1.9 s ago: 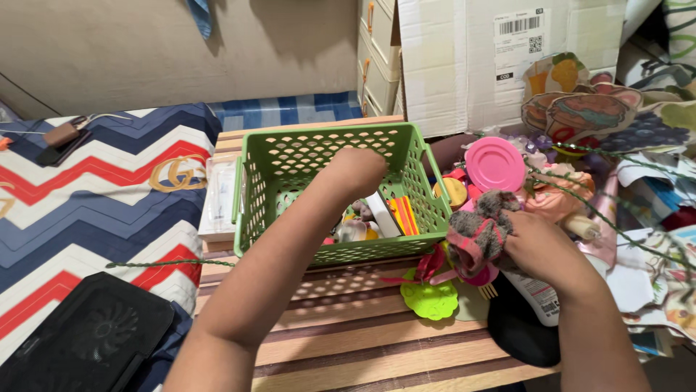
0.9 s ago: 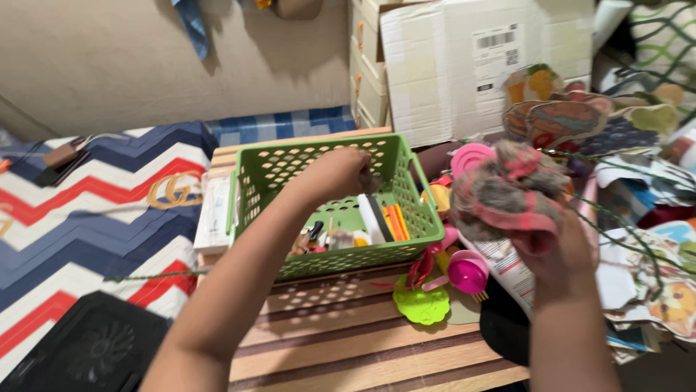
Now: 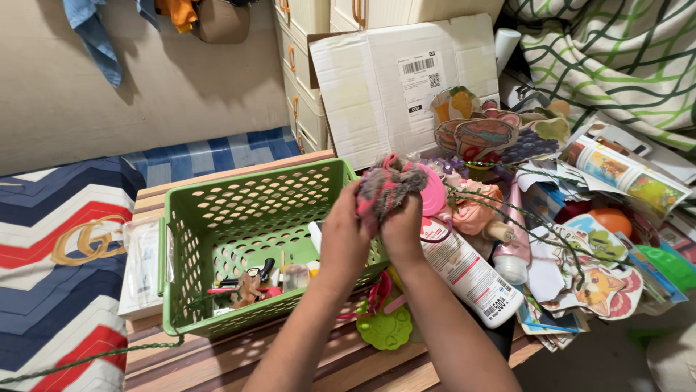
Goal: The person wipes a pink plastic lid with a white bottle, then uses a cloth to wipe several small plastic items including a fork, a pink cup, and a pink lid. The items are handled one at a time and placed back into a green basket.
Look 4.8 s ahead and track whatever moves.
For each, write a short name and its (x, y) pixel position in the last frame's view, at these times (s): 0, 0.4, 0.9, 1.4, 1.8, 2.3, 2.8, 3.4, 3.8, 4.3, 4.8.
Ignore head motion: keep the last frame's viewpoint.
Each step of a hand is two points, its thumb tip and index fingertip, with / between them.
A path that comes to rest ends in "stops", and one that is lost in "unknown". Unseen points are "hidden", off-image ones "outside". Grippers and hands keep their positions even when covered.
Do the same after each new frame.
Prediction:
gray and pink cloth: (388, 189) (383, 195) (380, 198) (385, 191) (377, 203) (373, 206) (396, 200) (433, 167) (393, 191) (381, 199) (408, 188)
small purple toy: (337, 203) (348, 197) (350, 199) (348, 199) (346, 193) (344, 186) (348, 187) (343, 192) (362, 194) (355, 194) (349, 193)
left hand: (367, 208)/(361, 179) (349, 199)/(352, 191) (349, 207)/(351, 187) (359, 206)/(352, 169) (346, 207)/(344, 170) (350, 201)/(324, 160) (331, 187)/(343, 176) (328, 186)/(348, 188) (356, 202)/(363, 191) (351, 214)/(353, 186) (357, 210)/(339, 159)
right hand: (377, 188)/(381, 172) (366, 181)/(360, 178) (375, 186)/(371, 181) (383, 181)/(377, 172) (397, 180)/(381, 172) (368, 198)/(359, 183) (387, 199)/(379, 183) (417, 168)/(420, 152) (395, 156)/(383, 156) (366, 199)/(362, 184) (414, 169)/(395, 159)

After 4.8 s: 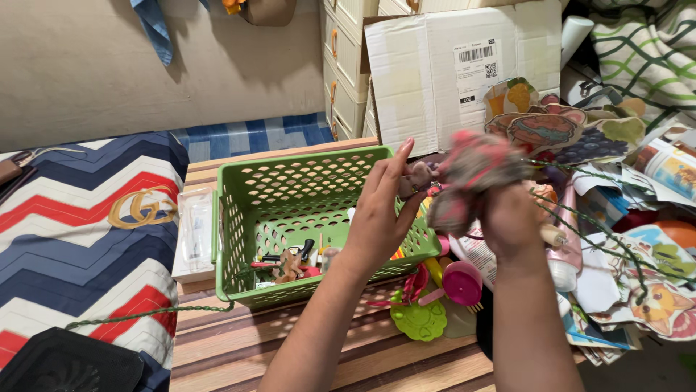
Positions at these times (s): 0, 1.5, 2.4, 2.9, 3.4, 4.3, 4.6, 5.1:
gray and pink cloth: (476, 176) (506, 218) (495, 207) (438, 190) (535, 165) (471, 213) (466, 203) (571, 195)
small purple toy: (415, 177) (471, 204) hidden hidden hidden hidden hidden hidden
black toy gun: (297, 252) (297, 252) (312, 244) (358, 219) (426, 180) (424, 161) (421, 158) (429, 223)
left hand: (421, 196)/(410, 142) (432, 231)/(451, 188) (320, 243)/(313, 234) (426, 184)/(428, 176) (408, 197)/(409, 210) (431, 188)/(432, 176) (425, 179)/(427, 168) (480, 287)/(487, 274)
right hand: (485, 157)/(464, 146) (497, 197)/(487, 189) (486, 198)/(483, 200) (441, 185)/(443, 166) (549, 140)/(536, 137) (479, 193)/(450, 183) (469, 192)/(460, 187) (602, 173)/(586, 160)

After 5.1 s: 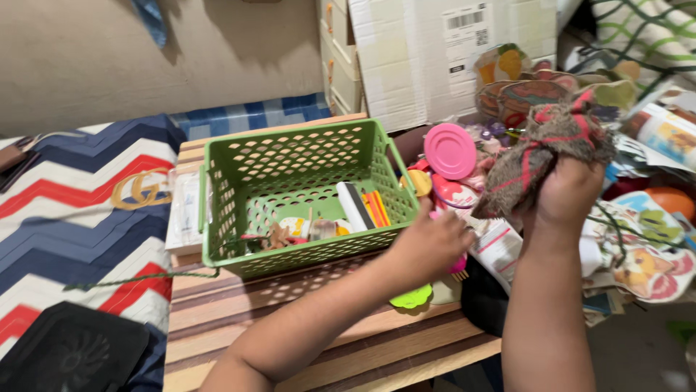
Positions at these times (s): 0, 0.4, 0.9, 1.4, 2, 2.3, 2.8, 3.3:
gray and pink cloth: (541, 150) (479, 167) (417, 177) (443, 145) (454, 155) (438, 127) (408, 143) (427, 134)
black toy gun: (402, 185) (410, 229) (418, 274) stops
small white bottle with yellow label: (294, 228) (294, 228) (330, 185) (368, 140) (420, 146) (400, 134) (381, 117) (390, 127)
left hand: (455, 249)/(463, 237) (436, 276)/(437, 263) (300, 233)/(300, 222) (360, 158)/(355, 141) (409, 161)/(407, 143) (402, 154)/(400, 135) (392, 155)/(386, 124) (383, 143)/(382, 134)
right hand: (571, 125)/(556, 113) (494, 138)/(488, 116) (412, 165)/(401, 152) (443, 136)/(447, 118) (463, 128)/(446, 116) (417, 134)/(417, 116) (404, 129)/(392, 117) (431, 113)/(413, 110)

